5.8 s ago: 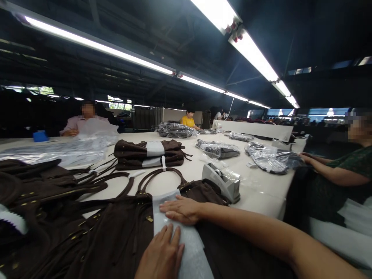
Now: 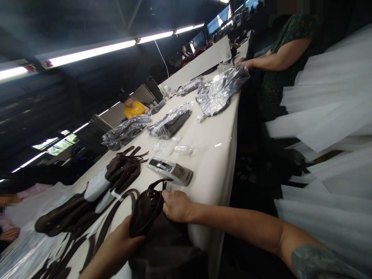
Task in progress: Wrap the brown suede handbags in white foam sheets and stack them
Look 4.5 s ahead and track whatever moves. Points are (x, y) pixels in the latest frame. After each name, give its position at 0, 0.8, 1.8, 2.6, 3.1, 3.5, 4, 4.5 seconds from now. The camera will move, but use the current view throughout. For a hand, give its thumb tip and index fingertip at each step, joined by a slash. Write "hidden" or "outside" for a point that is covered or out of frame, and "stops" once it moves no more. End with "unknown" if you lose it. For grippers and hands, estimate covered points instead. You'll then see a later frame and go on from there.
brown suede handbag with white foam band: (148, 248) (160, 245) (169, 248) (174, 243) (170, 242) (169, 237) (167, 239) (167, 249)
left hand: (141, 232)/(143, 216) (157, 217)/(158, 207) (166, 210)/(163, 201) (183, 199)/(177, 192) (175, 192)/(176, 191) (166, 194)/(167, 188) (173, 195)/(175, 193) (172, 195)/(174, 190)
right hand: (165, 208)/(163, 201) (165, 216)/(174, 215) (208, 247)/(202, 231) (203, 202)/(198, 206) (187, 242)/(190, 225) (175, 202)/(177, 206) (197, 237)/(186, 206) (222, 249)/(237, 269)

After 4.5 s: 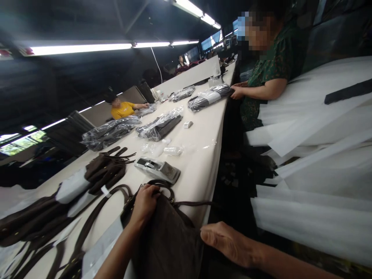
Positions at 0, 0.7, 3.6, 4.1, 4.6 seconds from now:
brown suede handbag with white foam band: (148, 248) outside outside (22, 188) (55, 186)
right hand: (201, 232)/(213, 250) (152, 259)/(154, 238) (9, 214)/(37, 189) (69, 144)/(81, 142) (77, 189)/(84, 189)

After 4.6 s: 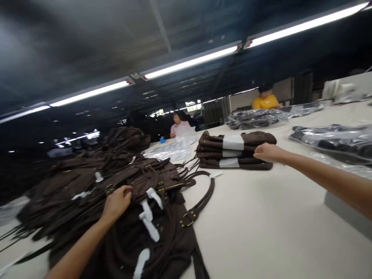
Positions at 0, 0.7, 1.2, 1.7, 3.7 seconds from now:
brown suede handbag with gold buckles: (110, 221) (94, 209) (83, 223) (58, 254) outside
right hand: (253, 155)/(253, 158) (249, 259)/(236, 248) (253, 262)/(238, 253) (252, 261)/(239, 251) outside

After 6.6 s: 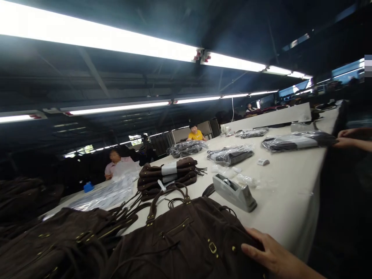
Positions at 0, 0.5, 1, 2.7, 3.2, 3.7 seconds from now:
brown suede handbag with gold buckles: (180, 248) (186, 237) (190, 234) (182, 229) (183, 231) (199, 229)
right hand: (240, 241)/(232, 232) (234, 234)/(232, 226) (237, 242)/(229, 233) unknown

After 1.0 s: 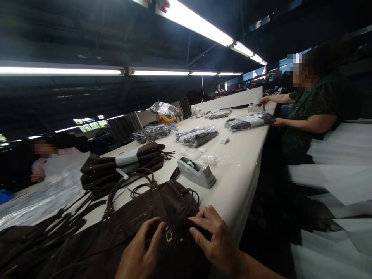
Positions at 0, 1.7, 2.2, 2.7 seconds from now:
brown suede handbag with gold buckles: (137, 240) (127, 236) (134, 233) (151, 228)

